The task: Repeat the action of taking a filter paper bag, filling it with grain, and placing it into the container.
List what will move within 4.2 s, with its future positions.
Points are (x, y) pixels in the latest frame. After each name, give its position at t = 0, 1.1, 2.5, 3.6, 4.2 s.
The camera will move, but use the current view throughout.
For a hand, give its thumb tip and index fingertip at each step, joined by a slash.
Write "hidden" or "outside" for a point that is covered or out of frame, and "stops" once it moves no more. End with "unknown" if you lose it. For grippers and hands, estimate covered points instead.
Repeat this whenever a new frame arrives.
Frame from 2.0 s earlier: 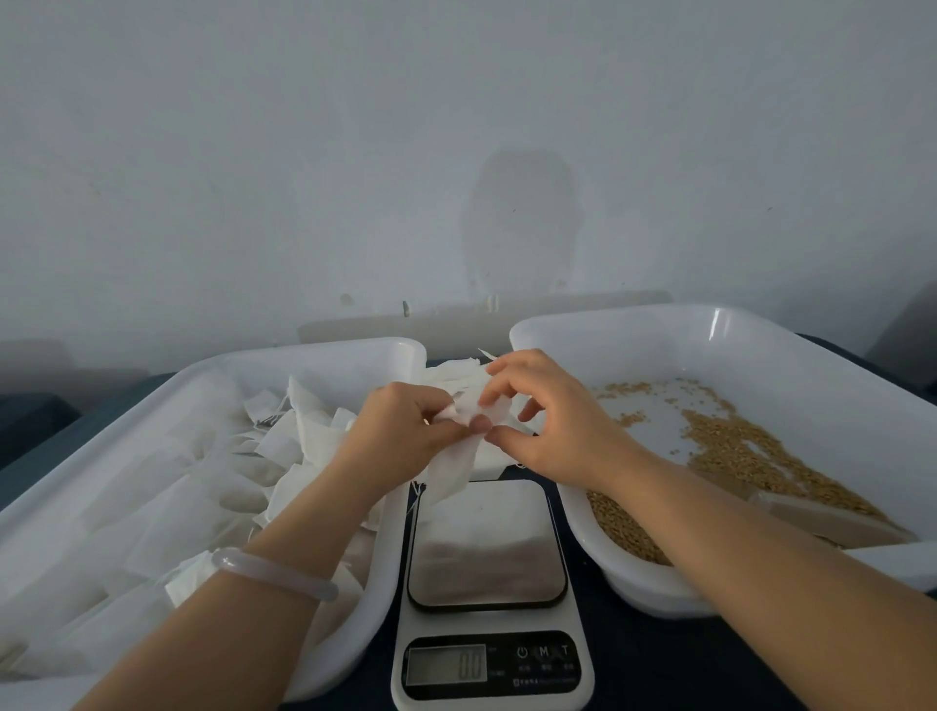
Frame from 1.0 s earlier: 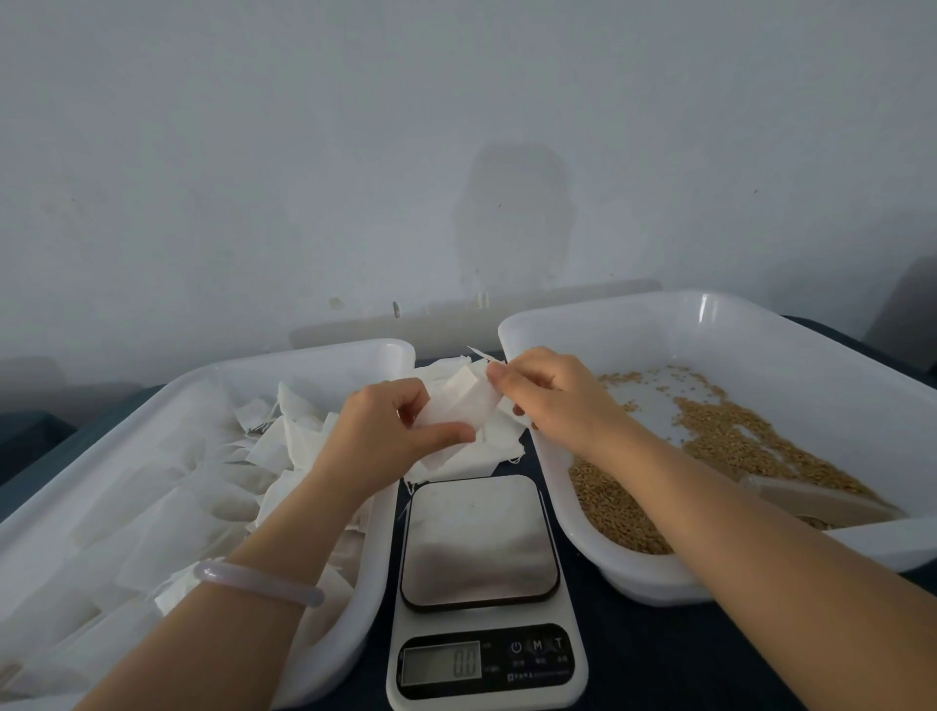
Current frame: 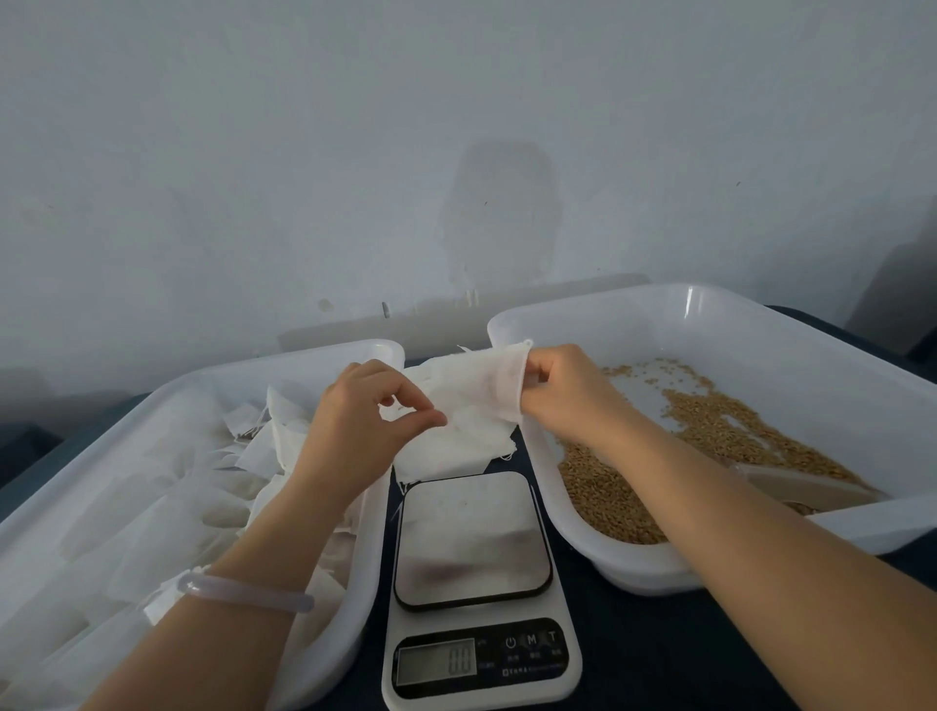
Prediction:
white filter paper bag: (471, 387) (466, 409) (453, 412) stops
clear plastic scoop: (753, 481) (753, 481) (740, 405) (719, 491) (753, 466)
left hand: (445, 417)/(428, 413) (473, 472)/(450, 345) (506, 423)/(452, 415) (508, 427)/(449, 422) (508, 438)/(455, 419)
right hand: (498, 393)/(483, 388) (487, 408)/(467, 412) (799, 401)/(797, 367) (761, 491)/(723, 469) (817, 452)/(779, 427)

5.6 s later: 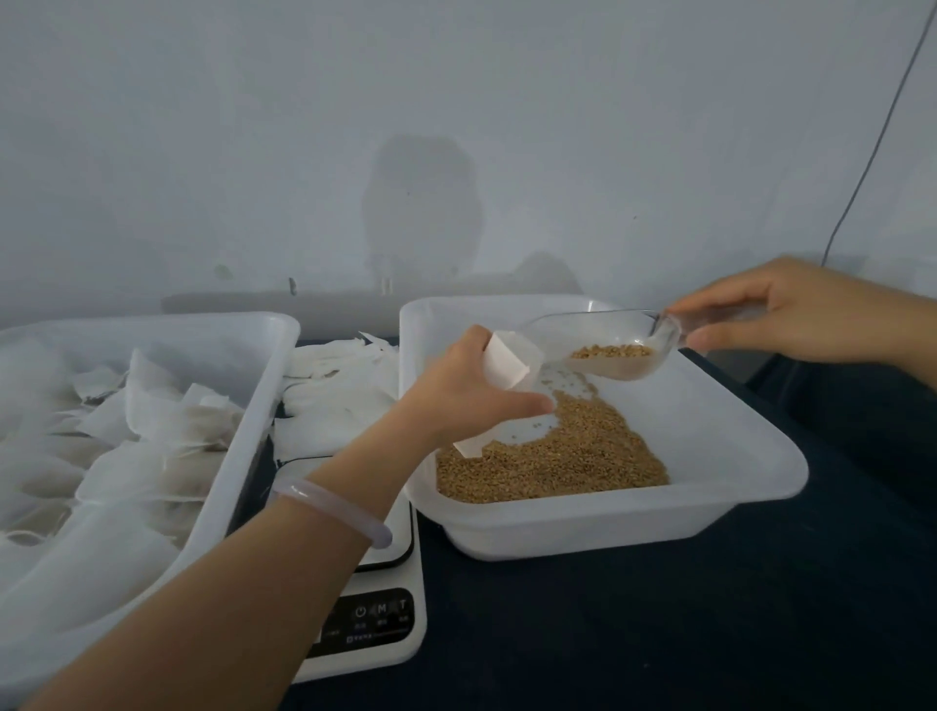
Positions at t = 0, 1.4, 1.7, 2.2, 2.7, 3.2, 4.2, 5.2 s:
white filter paper bag: (505, 374) (463, 369) (466, 377) (467, 399) (482, 410) (485, 412) (482, 404) (485, 411)
clear plastic scoop: (618, 342) (595, 389) (564, 459) (592, 358) (563, 327) (559, 328) (588, 403) (564, 338)
left hand: (553, 400)/(505, 362) (496, 362)/(461, 354) (496, 370)/(457, 367) (499, 401)/(457, 392) (518, 417)/(472, 393) (512, 415)/(469, 400) (514, 405)/(470, 396) (520, 419)/(467, 400)
right hand: (690, 339)/(658, 314) (635, 375)/(613, 347) (593, 447)/(575, 428) (658, 363)/(629, 335) (618, 292)/(588, 268) (616, 292)/(590, 267) (635, 405)/(615, 384) (623, 322)/(598, 294)

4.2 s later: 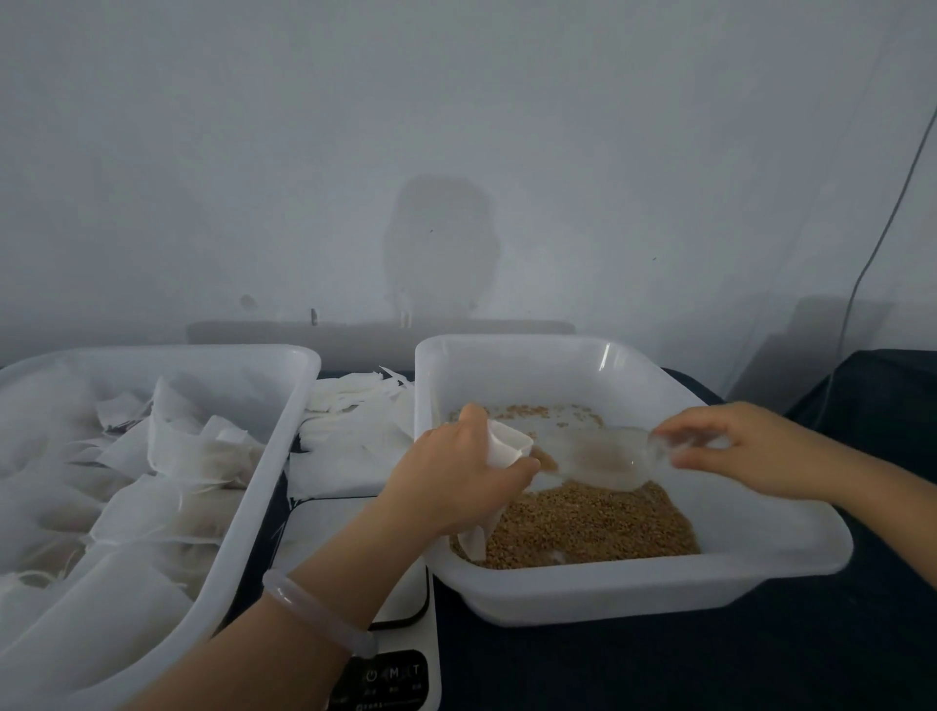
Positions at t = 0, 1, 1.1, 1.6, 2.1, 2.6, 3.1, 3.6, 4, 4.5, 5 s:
white filter paper bag: (504, 452) (506, 459) (508, 458) (509, 460) (491, 504) (433, 404) (376, 412) (351, 505) (350, 517) (352, 501) (348, 502)
clear plastic scoop: (615, 456) (592, 391) (592, 396) (605, 393) (587, 509) (576, 514) stops
left hand: (538, 454)/(491, 443) (543, 469)/(488, 446) (543, 471)/(488, 448) (539, 470)/(489, 448) (518, 426)/(501, 449) (451, 341)/(467, 341) (387, 457)/(385, 437) (340, 517)/(314, 504) (356, 530)/(333, 513) (352, 529)/(353, 490) (351, 523)/(360, 479)
right hand: (663, 458)/(642, 435) (652, 374)/(627, 344) (650, 378)/(623, 346) (666, 392)/(643, 361) (618, 518)/(616, 494) (457, 395)/(442, 357) (390, 418)/(406, 412) (364, 517)/(395, 493) (367, 513)/(377, 513) (339, 544)/(336, 447) (326, 538)/(341, 428)

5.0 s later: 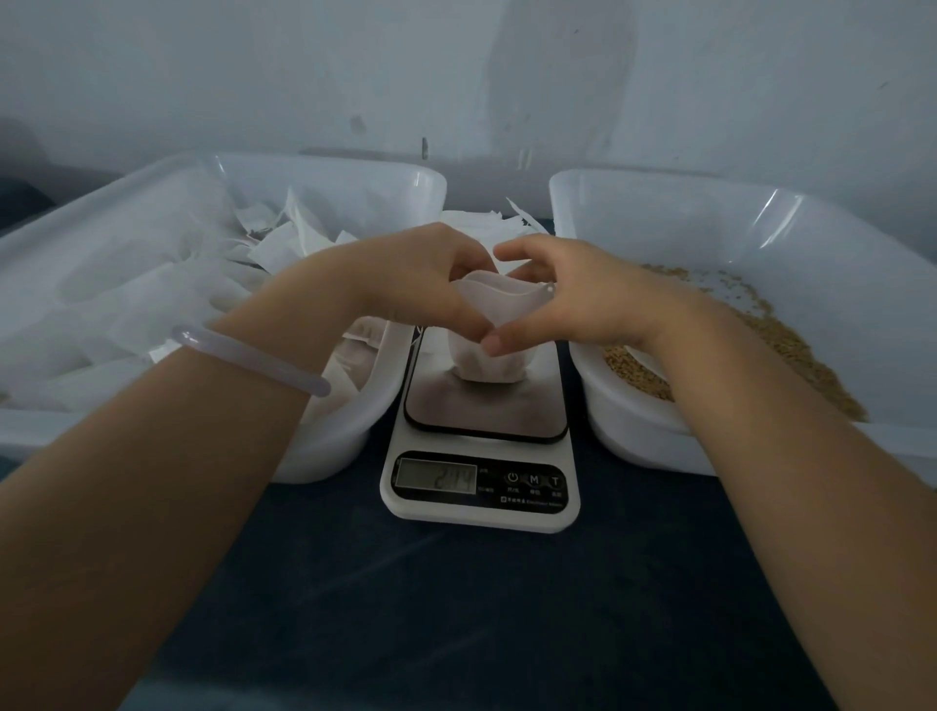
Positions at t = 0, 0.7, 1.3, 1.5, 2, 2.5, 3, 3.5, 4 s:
white filter paper bag: (495, 320) (496, 318) (494, 322) (493, 323) (495, 321) (529, 214) (526, 211) (527, 235) (621, 206)
clear plastic scoop: (644, 362) (644, 362) (644, 362) (644, 362) (644, 362) (644, 362) (718, 373) (708, 356) (774, 337)
left hand: (500, 339)/(509, 297) (496, 344)/(506, 305) (493, 346)/(494, 319) (500, 344)/(490, 319) (505, 306)/(460, 306) (564, 294)/(584, 257) (567, 289)/(564, 253) (556, 324)/(556, 290) (633, 291)/(634, 241)
right hand: (478, 347)/(485, 245) (478, 344)/(483, 248) (474, 345)/(481, 251) (475, 345)/(483, 252) (484, 311)/(490, 260) (531, 162)/(543, 187) (760, 418)/(765, 396) (763, 368)/(730, 330) (854, 337)/(831, 307)

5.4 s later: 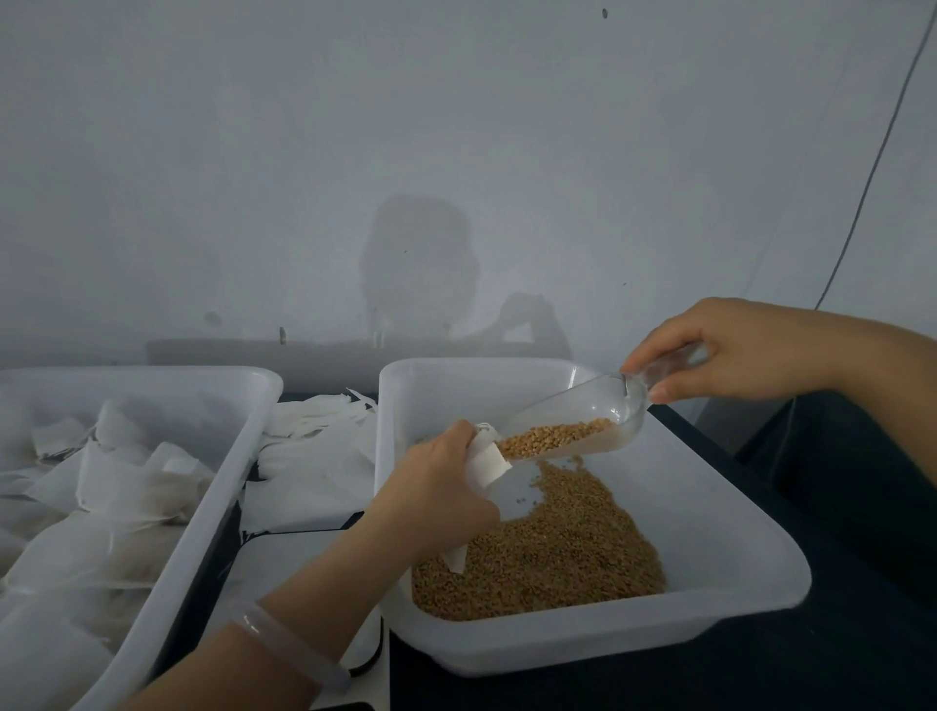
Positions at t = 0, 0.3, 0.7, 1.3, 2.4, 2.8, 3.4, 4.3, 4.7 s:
white filter paper bag: (482, 469) (475, 461) (473, 456) (478, 475) (490, 499) (489, 500) (485, 502) (483, 469) (477, 469)
clear plastic scoop: (589, 415) (593, 408) (596, 408) (599, 417) (583, 412) (580, 416) (578, 421) (535, 542) (538, 545)
left hand: (493, 496)/(482, 457) (510, 494)/(480, 447) (541, 505)/(472, 419) (523, 500)/(497, 467) (532, 499)/(521, 489) (532, 500)/(517, 493) (531, 497)/(514, 492) (516, 449)/(517, 448) (515, 452)/(512, 449)
right hand: (640, 396)/(610, 380) (648, 394)/(620, 381) (656, 398)/(626, 382) (655, 409)/(626, 384) (638, 398)/(612, 370) (630, 401)/(606, 373) (632, 407)/(607, 380) (532, 527)/(529, 485) (514, 441)/(504, 434)

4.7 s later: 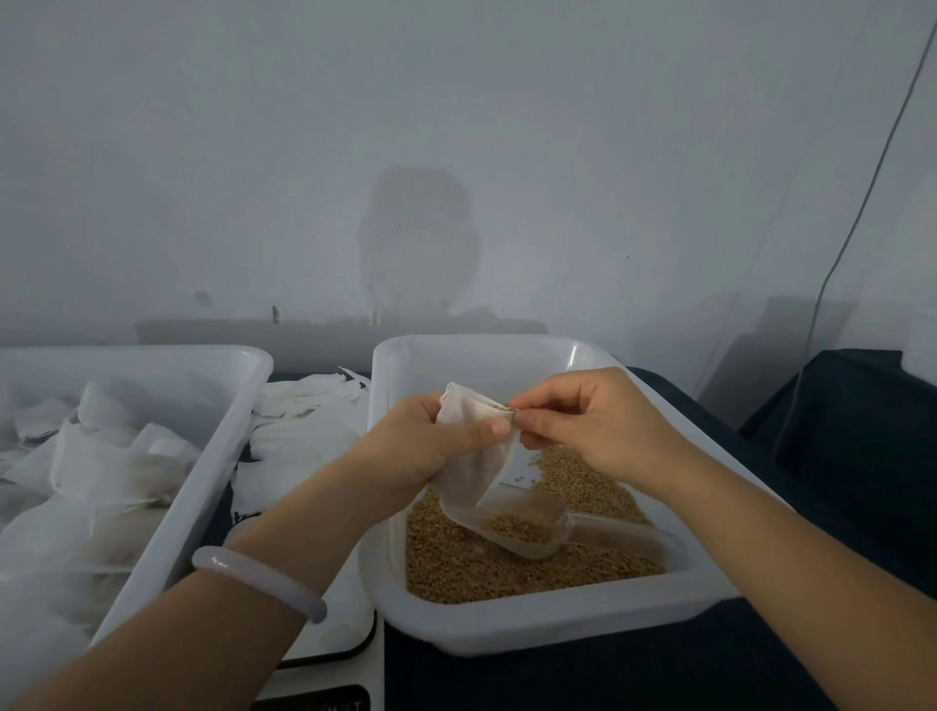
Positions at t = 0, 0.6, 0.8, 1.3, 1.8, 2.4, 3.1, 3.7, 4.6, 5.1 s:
white filter paper bag: (473, 447) (488, 453) (486, 449) (495, 476) (472, 445) (286, 490) (298, 531) (295, 540) (287, 533) (293, 532)
left hand: (513, 429)/(509, 427) (492, 404)/(493, 408) (495, 405)/(496, 409) (483, 441)/(483, 440) (467, 398)/(469, 401) (282, 486)/(256, 496) (298, 529)/(278, 528) (297, 534)/(293, 529) (289, 555)/(303, 513) (288, 554)/(298, 514)
right hand: (511, 418)/(501, 411) (528, 420)/(512, 392) (501, 441)/(508, 414) (525, 467)/(517, 449) (483, 431)/(501, 432) (291, 506)/(324, 495) (305, 543)/(316, 530) (279, 564)/(296, 525) (286, 547)/(276, 469) (291, 547)/(278, 472)

